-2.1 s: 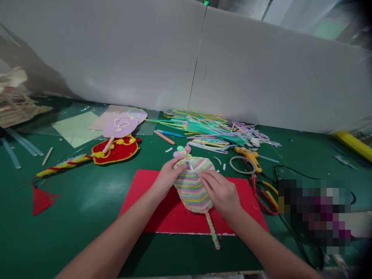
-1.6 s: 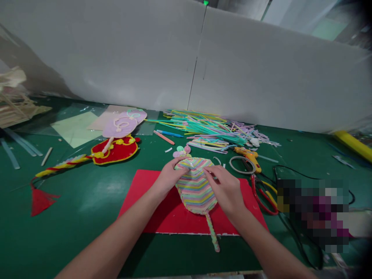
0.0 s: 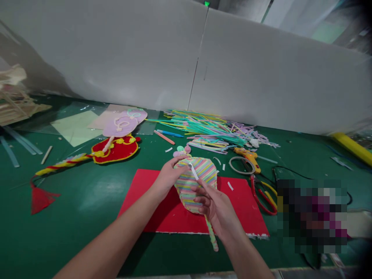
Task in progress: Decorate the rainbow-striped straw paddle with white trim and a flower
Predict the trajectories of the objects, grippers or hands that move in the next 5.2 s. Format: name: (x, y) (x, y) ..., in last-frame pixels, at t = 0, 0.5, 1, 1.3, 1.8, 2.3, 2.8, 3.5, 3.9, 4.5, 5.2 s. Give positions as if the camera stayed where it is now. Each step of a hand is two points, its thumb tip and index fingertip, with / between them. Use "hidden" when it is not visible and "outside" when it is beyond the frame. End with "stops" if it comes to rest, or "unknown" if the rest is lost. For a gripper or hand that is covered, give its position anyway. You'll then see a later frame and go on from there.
rainbow-striped straw paddle: (196, 186) (196, 186) (196, 184) (194, 183) (192, 184) (194, 178) (196, 174) (201, 188) stops
left hand: (192, 166)/(190, 157) (191, 168)/(190, 158) (191, 166)/(189, 156) (189, 166)/(187, 156) (186, 163)/(185, 156) (186, 159)/(185, 152) (194, 169)/(191, 159) (201, 183)/(201, 172) (201, 186)/(201, 175) (201, 187)/(201, 174) (200, 178)/(198, 175)
right hand: (201, 182)/(197, 180) (201, 184)/(195, 183) (200, 168)/(213, 149) (195, 173)/(210, 148) (193, 174)/(209, 148) (198, 169)/(218, 147) (203, 164)/(220, 146) (206, 166)/(204, 168) (207, 167)/(206, 171) stops

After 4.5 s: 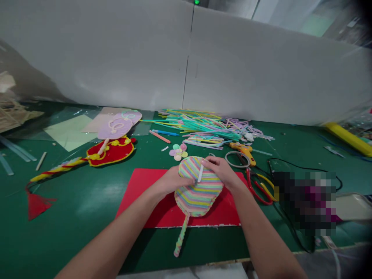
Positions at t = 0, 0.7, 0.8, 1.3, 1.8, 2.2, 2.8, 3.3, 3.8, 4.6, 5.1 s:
rainbow-striped straw paddle: (198, 186) (198, 185) (198, 184) (196, 177) (190, 164) (194, 161) (194, 165) (194, 165) (197, 164) (205, 133) (205, 134)
left hand: (197, 182)/(197, 170) (195, 174)/(194, 171) (194, 170)/(193, 170) (193, 171)/(192, 166) (180, 154)/(184, 153) (177, 152)/(173, 145) (179, 157)/(178, 151) (187, 165)/(189, 163) (189, 164)/(192, 161) (192, 130)/(196, 134) (193, 136)/(197, 137)
right hand: (201, 162)/(203, 168) (201, 161)/(204, 166) (201, 160)/(204, 166) (211, 150)/(204, 150) (196, 161)/(193, 157) (201, 158)/(199, 152) (198, 162)/(196, 155) (195, 166)/(195, 158) (197, 163)/(199, 157) (202, 134)/(199, 127) (204, 133)/(200, 131)

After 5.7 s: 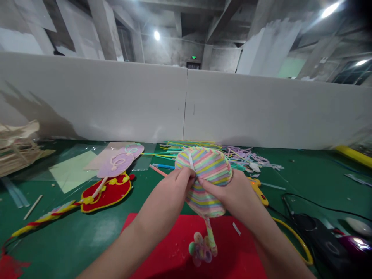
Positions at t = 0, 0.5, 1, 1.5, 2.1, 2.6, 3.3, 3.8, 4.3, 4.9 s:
rainbow-striped straw paddle: (204, 180) (205, 180) (205, 181) (203, 184) (203, 238) (209, 247) stops
left hand: (189, 182)/(195, 185) (189, 183)/(198, 186) (188, 181)/(196, 186) (191, 180)/(196, 182) (187, 210)/(194, 213) (194, 237)/(199, 240) (196, 244)/(196, 238) (194, 244)/(194, 234) (198, 241)/(197, 234) (194, 233)/(197, 231)
right hand: (202, 181)/(201, 180) (203, 181)/(204, 183) (202, 181)/(200, 178) (204, 179)/(199, 171) (204, 206)/(199, 207) (217, 211)/(215, 209) (205, 234)/(202, 235) (209, 216)/(211, 211) (207, 227)/(205, 225) (206, 234)/(203, 234)

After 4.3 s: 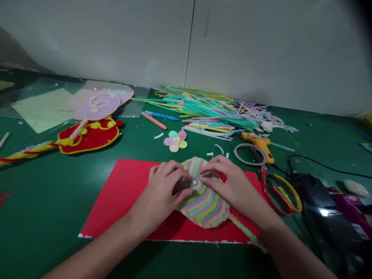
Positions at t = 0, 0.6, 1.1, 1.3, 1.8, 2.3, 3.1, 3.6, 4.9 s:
left hand: (191, 188)/(191, 182) (188, 181)/(191, 179) (190, 181)/(192, 181) (193, 181)/(193, 182) (193, 183)/(192, 184) (193, 182)/(194, 183) (189, 179)/(191, 182) (190, 180)/(191, 182) (188, 177)/(192, 181)
right hand: (203, 177)/(200, 175) (200, 183)/(197, 183) (201, 181)/(197, 181) (201, 181)/(197, 181) (201, 181)/(197, 182) (201, 180)/(197, 181) (198, 182)/(196, 182) stops

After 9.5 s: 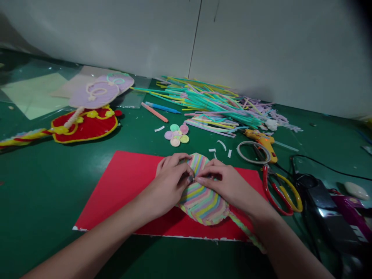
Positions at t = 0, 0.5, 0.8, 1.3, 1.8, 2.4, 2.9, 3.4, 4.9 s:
left hand: (186, 176)/(192, 180) (187, 176)/(192, 180) (188, 176)/(192, 179) (188, 177)/(192, 179) (188, 177)/(193, 179) (188, 177)/(193, 179) (188, 176)/(191, 179) (194, 182)/(191, 177) (189, 176)/(191, 177)
right hand: (197, 179)/(195, 181) (196, 179)/(195, 181) (196, 179)/(195, 181) (196, 180)/(195, 181) (198, 181)/(195, 181) (197, 180)/(196, 182) (199, 180)/(198, 180) (200, 178)/(198, 180) (198, 172)/(195, 174)

